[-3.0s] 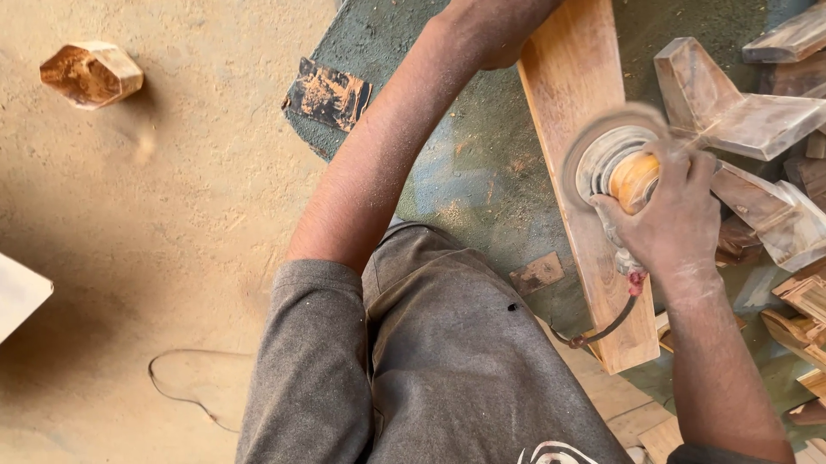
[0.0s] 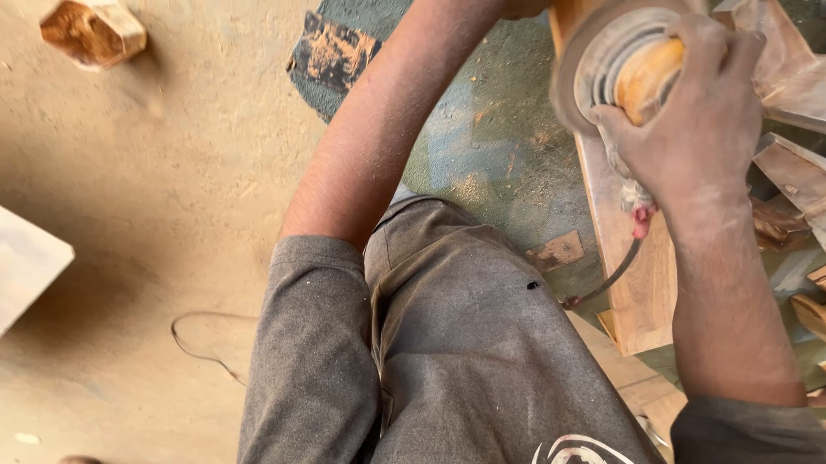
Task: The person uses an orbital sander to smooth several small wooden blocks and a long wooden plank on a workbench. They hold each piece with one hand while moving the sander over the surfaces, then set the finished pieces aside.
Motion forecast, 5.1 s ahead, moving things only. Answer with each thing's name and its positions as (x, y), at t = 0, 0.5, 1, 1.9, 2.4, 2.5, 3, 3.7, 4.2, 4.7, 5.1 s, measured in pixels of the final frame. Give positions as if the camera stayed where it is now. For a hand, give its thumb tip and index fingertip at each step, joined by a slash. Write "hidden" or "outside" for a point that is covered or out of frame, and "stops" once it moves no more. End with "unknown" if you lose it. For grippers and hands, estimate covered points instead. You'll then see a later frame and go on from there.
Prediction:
orbital sander with orange top: (635, 75) (622, 73) (597, 92) (612, 168) (637, 210) (638, 205) (645, 133) (648, 111) (637, 242) (617, 227) (614, 310)
right hand: (602, 116)/(695, 35) (610, 80)/(680, 29) (605, 78)/(631, 50) (687, 140)/(687, 100) (709, 192)/(712, 160) (713, 187)/(719, 156) (653, 124)/(704, 91) (629, 124)/(666, 105) (617, 249)/(645, 242) (570, 230)/(585, 221) (589, 308)/(610, 318)

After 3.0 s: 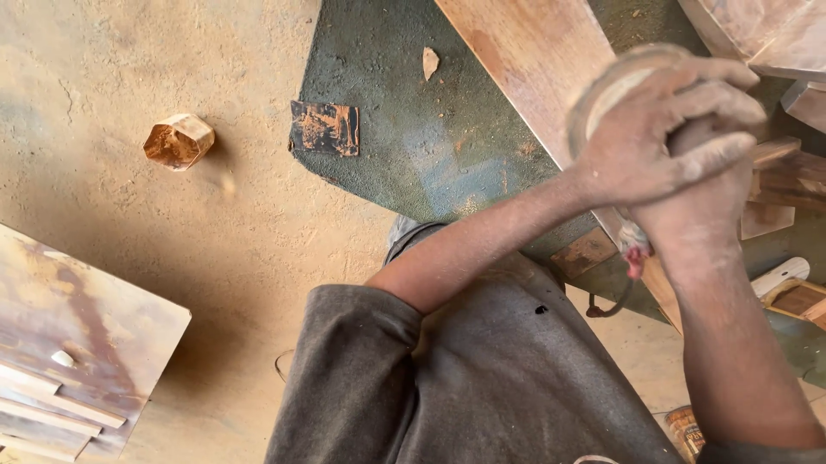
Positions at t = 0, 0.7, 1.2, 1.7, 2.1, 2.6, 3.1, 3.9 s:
orbital sander with orange top: (635, 119) (632, 96) (676, 227) (637, 218) (680, 303) (604, 113) (666, 339) (667, 240)
left hand: (741, 149)/(747, 125) (704, 100)/(717, 82) (740, 262)/(764, 259) (683, 249)/(696, 251) (729, 343)/(746, 344) (605, 112)/(626, 103) (702, 379)/(719, 375) (684, 267)/(727, 260)
right hand: (645, 106)/(689, 60) (620, 111)/(656, 82) (658, 237)/(691, 223) (594, 228)/(609, 216) (653, 302)/(683, 310) (578, 121)/(596, 101) (647, 341)/(687, 335) (621, 246)/(647, 233)

